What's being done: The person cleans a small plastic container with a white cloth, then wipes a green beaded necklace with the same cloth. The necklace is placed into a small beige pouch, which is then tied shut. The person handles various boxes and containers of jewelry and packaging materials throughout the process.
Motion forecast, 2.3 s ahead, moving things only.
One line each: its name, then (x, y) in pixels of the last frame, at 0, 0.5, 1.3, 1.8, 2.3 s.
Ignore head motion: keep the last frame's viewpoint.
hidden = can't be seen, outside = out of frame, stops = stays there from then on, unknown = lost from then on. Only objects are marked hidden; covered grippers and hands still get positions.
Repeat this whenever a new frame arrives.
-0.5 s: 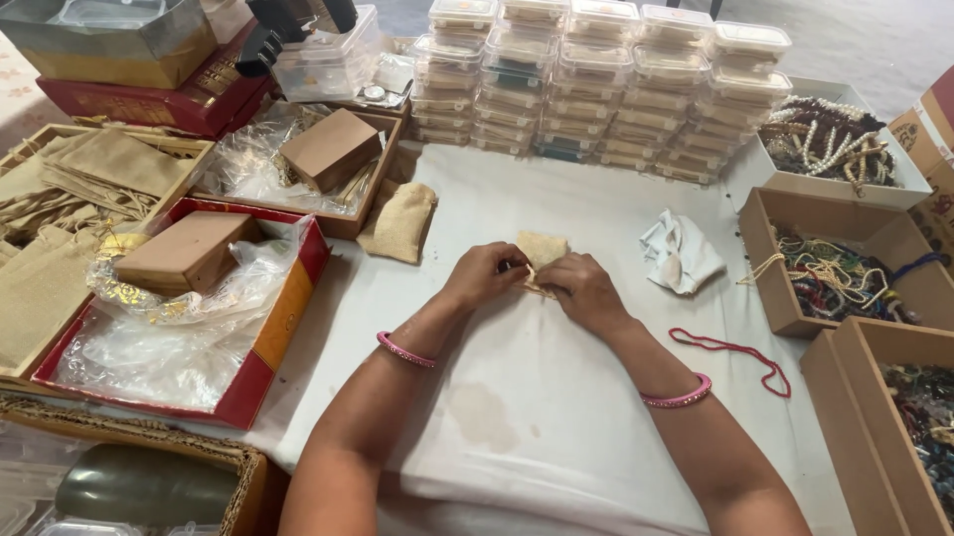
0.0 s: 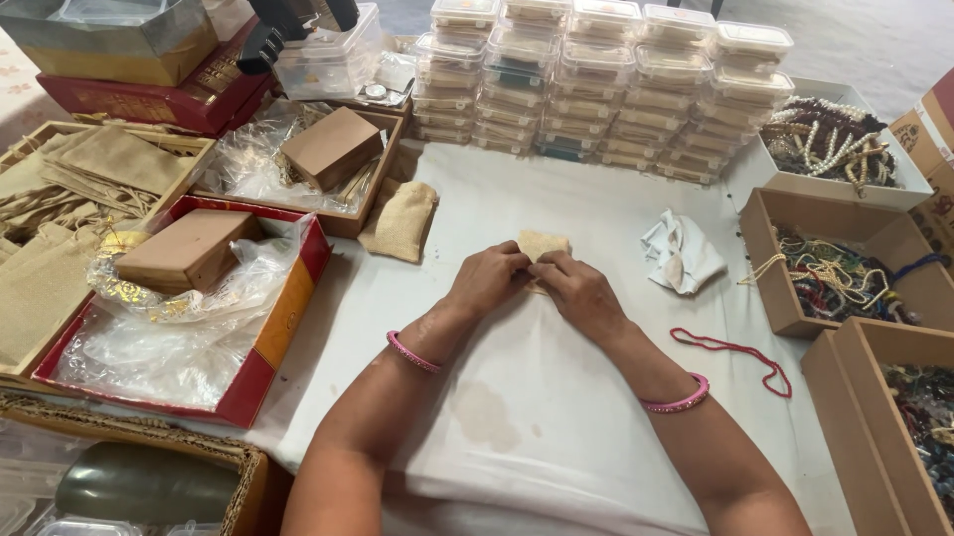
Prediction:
small beige drawstring pouch: (543, 253) (541, 256) (540, 267) stops

